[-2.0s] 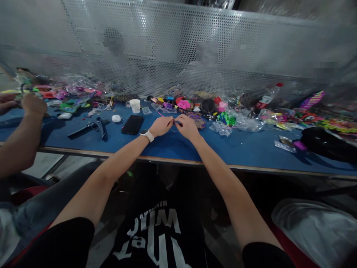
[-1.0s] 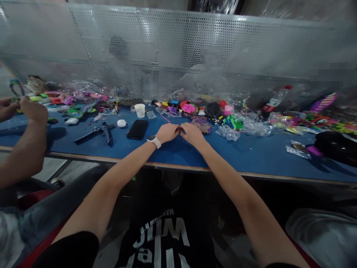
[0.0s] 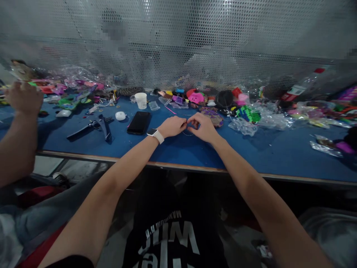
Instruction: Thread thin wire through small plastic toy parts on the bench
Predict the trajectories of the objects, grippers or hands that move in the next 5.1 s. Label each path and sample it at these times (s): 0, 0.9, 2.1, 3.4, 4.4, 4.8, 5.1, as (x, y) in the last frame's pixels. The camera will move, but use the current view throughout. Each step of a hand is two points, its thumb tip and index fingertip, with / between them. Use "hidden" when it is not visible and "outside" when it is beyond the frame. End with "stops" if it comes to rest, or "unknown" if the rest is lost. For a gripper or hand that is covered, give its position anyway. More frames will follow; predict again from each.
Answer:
right hand: (188, 126)/(187, 124) (188, 120)/(189, 123) (190, 119)/(186, 119) (186, 127)/(190, 126) (188, 122)/(191, 121) stops

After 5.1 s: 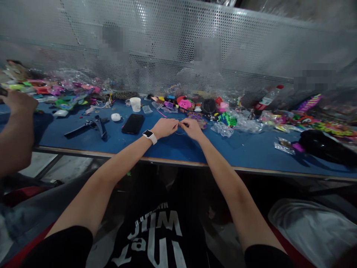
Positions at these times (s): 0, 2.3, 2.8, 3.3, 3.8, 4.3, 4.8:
left hand: (175, 125)/(175, 127) (178, 130)/(177, 134) (179, 131)/(178, 134) (174, 124)/(173, 126) stops

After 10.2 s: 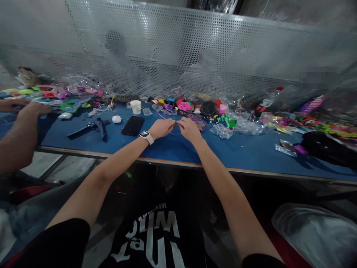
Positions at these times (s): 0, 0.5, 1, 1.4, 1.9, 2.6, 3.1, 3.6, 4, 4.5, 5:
right hand: (177, 124)/(174, 126) (177, 124)/(173, 125) (177, 122)/(172, 121) (177, 123)/(175, 125) (175, 125)/(176, 128) (176, 120)/(182, 128) (174, 122)/(179, 123) (177, 122)/(174, 120) (176, 120)/(175, 124) (176, 129)/(175, 127) (175, 116)/(179, 129)

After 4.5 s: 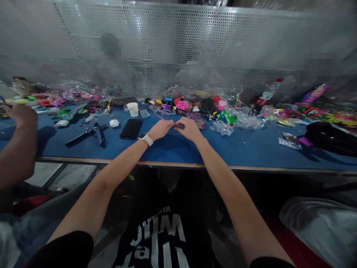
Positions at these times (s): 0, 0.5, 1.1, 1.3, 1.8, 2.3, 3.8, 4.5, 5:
left hand: (172, 124)/(172, 129) (173, 126)/(174, 129) (172, 123)/(172, 128) (171, 122)/(174, 120) (172, 122)/(176, 122) (172, 125)/(175, 124) (172, 130)/(174, 127) (172, 122)/(169, 127) (175, 122)/(173, 126)
right hand: (175, 129)/(174, 128) (173, 117)/(178, 129) (176, 123)/(175, 126) (176, 123)/(176, 127) (175, 124)/(176, 126) (173, 124)/(177, 126) (172, 124)/(176, 127) (170, 120)/(175, 127) (175, 120)/(177, 125)

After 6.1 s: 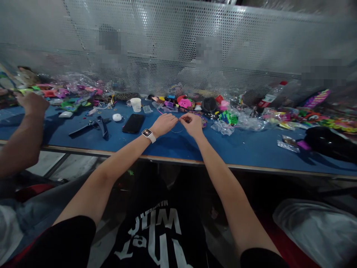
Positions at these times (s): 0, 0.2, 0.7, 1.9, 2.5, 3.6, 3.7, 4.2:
right hand: (177, 118)/(180, 121) (179, 119)/(180, 121) (178, 124)/(176, 124) (178, 129)/(179, 128) (179, 124)/(183, 130) (180, 125)/(177, 124) (180, 125)/(177, 125) (177, 128)/(180, 129)

